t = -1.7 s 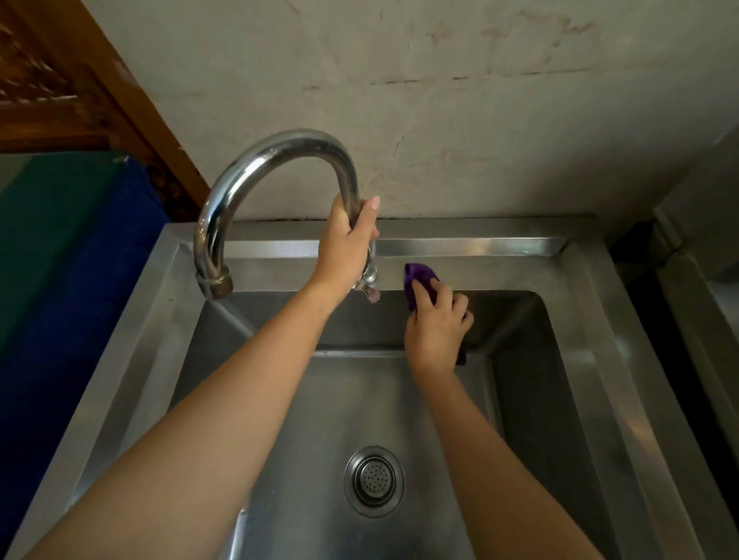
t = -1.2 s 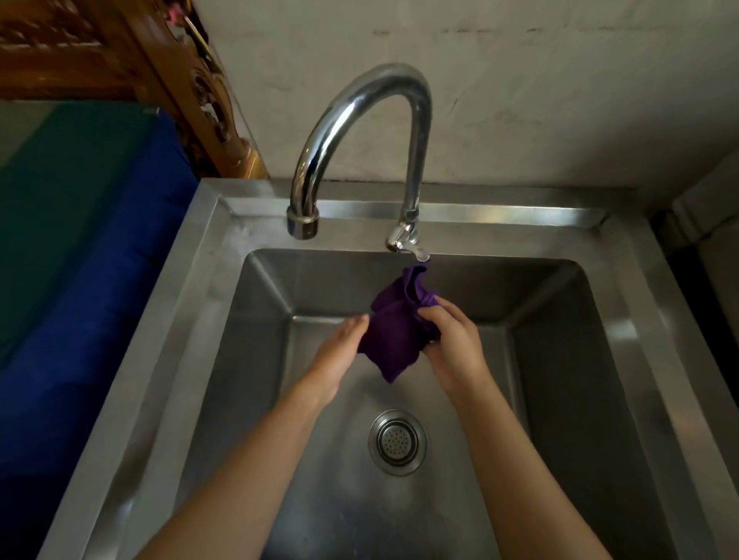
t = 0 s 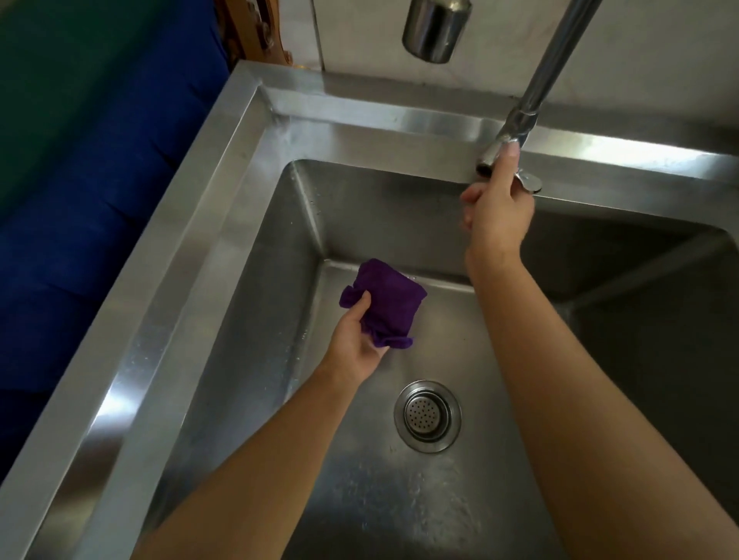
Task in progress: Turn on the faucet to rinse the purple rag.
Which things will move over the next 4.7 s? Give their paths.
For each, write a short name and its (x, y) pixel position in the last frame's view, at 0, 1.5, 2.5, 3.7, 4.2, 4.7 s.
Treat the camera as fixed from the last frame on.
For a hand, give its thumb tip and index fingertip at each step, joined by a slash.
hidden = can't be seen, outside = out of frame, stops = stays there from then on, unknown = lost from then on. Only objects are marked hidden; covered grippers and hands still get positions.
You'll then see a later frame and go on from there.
purple rag: (386, 301) (385, 298) (397, 318) (401, 333) (407, 321) (401, 310)
chrome faucet handle: (525, 181) (529, 164) stops
left hand: (372, 293)/(386, 287) (368, 292)/(385, 286) (367, 311)/(373, 309) (389, 289)/(407, 305) (368, 285)/(403, 308) (382, 285)/(395, 299)
right hand: (511, 146)/(469, 185) (514, 140)/(491, 174) (421, 312)/(421, 307) (416, 284)/(405, 301) (403, 295)/(395, 291) (397, 295)/(404, 294)

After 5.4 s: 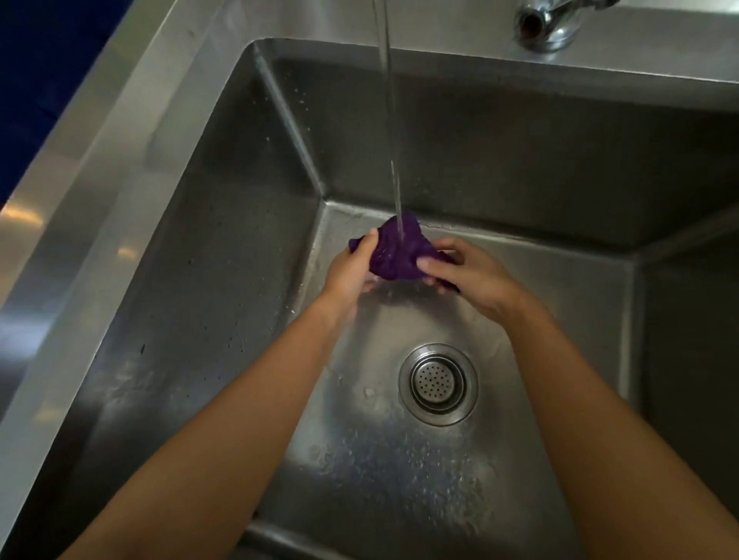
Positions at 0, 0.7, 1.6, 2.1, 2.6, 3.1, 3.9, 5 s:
purple rag: (401, 252) (402, 268) (402, 275) (409, 264) (392, 240) (410, 261) (402, 264) (411, 237)
left hand: (377, 231)/(389, 238) (385, 199)/(409, 237) (392, 224)/(403, 247) (404, 217)/(415, 235) (386, 203)/(412, 233) (392, 222)/(409, 228) (384, 219)/(386, 241) (385, 236)/(394, 231)
right hand: (418, 256)/(421, 256) (415, 224)/(416, 234) (436, 209)/(417, 234) (440, 191)/(429, 216) (399, 253)/(382, 259) (428, 246)/(425, 215) (427, 214)/(410, 243) (430, 213)/(439, 209)

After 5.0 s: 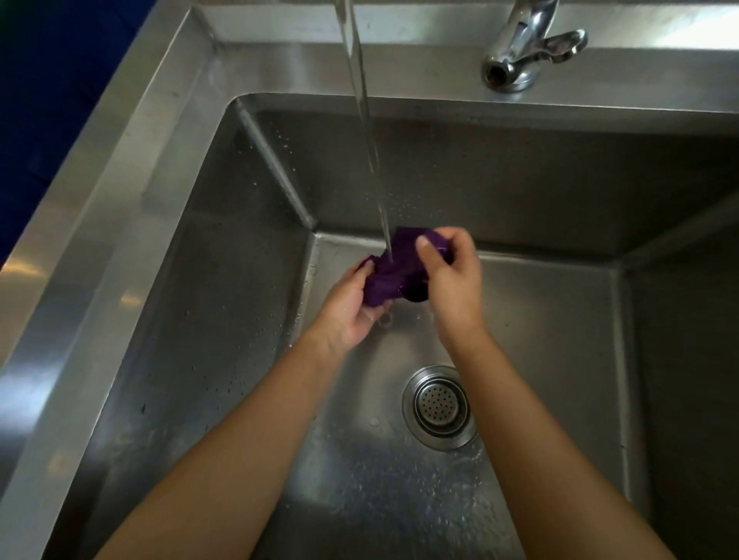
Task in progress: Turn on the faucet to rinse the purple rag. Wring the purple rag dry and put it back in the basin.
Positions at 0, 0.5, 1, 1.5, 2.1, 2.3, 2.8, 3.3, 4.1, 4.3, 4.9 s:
purple rag: (402, 266) (389, 290) (381, 274) (408, 276) (420, 253) (423, 247) (446, 258) (451, 321) (456, 334) (445, 333) (456, 321)
chrome faucet handle: (559, 46) (559, 46) (559, 46) (559, 46) (551, 64) (542, 69) (549, 81) stops
left hand: (376, 265)/(384, 259) (390, 241)/(412, 264) (385, 253)/(409, 267) (407, 256)/(411, 260) (417, 220)/(420, 224) (417, 212)/(422, 217) (435, 212)/(443, 221) (440, 261)/(426, 238) (441, 323)/(451, 335) (431, 294)/(441, 328) (432, 281)/(444, 320)
right hand: (418, 242)/(427, 239) (398, 240)/(402, 265) (401, 263)/(393, 259) (487, 239)/(472, 230) (563, 36)/(514, 78) (560, 49)/(509, 87) (515, 149)/(463, 169) (458, 325)/(450, 321) (486, 331)/(468, 308) (450, 347)/(437, 291) (465, 276)/(457, 308)

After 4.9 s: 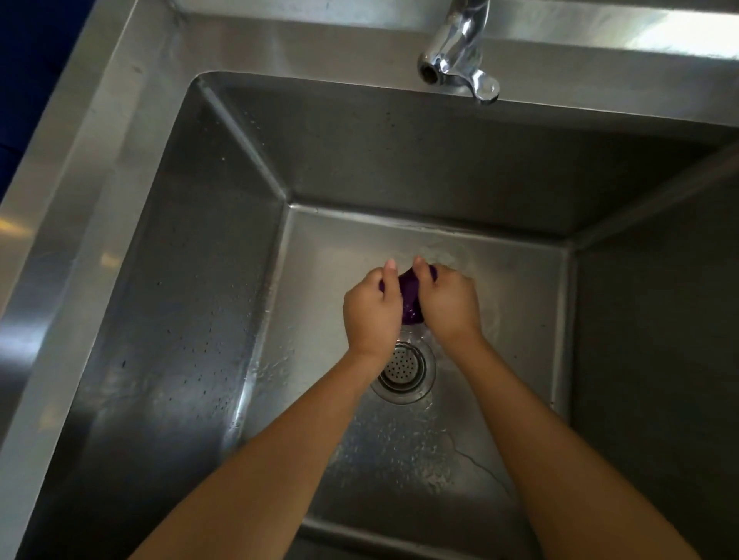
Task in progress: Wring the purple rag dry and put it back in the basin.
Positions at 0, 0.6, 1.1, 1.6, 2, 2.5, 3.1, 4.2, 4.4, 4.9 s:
purple rag: (410, 294) (403, 292) (406, 290) (388, 273) (389, 277) (416, 268) (405, 239) (425, 232) (438, 227) (469, 235)
left hand: (389, 258)/(398, 293) (395, 275)/(399, 290) (388, 248)/(397, 286) (376, 256)/(377, 272) (361, 226)/(379, 269) (398, 200)/(392, 236) (386, 194)/(380, 219) (410, 163)/(404, 213) (417, 146)/(405, 210) (455, 153)/(437, 210)
right hand: (420, 254)/(413, 283) (390, 294)/(384, 252) (411, 233)/(409, 269) (383, 266)/(378, 225) (397, 244)/(405, 274) (421, 212)/(423, 271) (441, 206)/(435, 211) (437, 177)/(430, 213) (455, 167)/(443, 214) (492, 175)/(480, 225)

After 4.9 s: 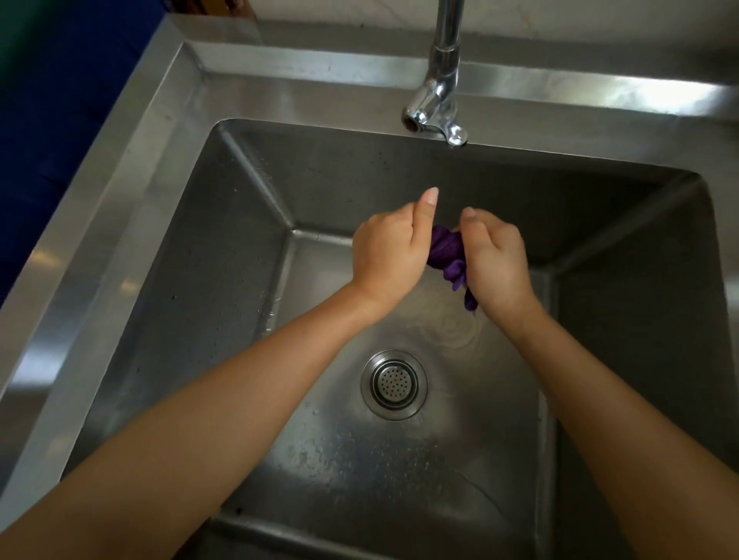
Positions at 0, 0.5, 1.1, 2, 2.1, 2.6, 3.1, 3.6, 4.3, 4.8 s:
purple rag: (448, 255) (465, 309) (688, 501) hidden hidden hidden hidden hidden hidden hidden
left hand: (432, 187)/(421, 234) (475, 254)/(445, 281) (704, 377)/outside unknown
right hand: (466, 205)/(457, 247) (473, 301)/(466, 289) (640, 526)/outside unknown

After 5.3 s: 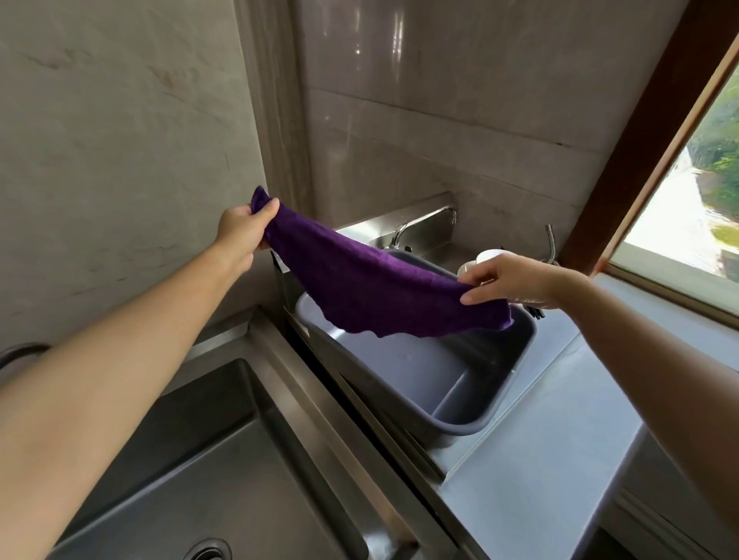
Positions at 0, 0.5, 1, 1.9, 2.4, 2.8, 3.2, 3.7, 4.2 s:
purple rag: (375, 286) (394, 285) (397, 295) (414, 273) (434, 289) (420, 280) (418, 297) (414, 314) (411, 306)
left hand: (277, 202)/(279, 211) (389, 219)/(393, 227) (394, 261)/(410, 239) (367, 223)/(370, 223) (347, 219)/(359, 215) (367, 238)/(362, 219) (348, 234)/(349, 237) (432, 247)/(423, 258) (402, 233)/(419, 240)
right hand: (460, 300)/(455, 300) (411, 237)/(404, 249) (426, 280)/(424, 265) (471, 249)/(468, 251) (456, 223)/(462, 221) (486, 225)/(508, 234) (475, 241)/(492, 248) (430, 247)/(418, 256) (437, 299)/(427, 297)

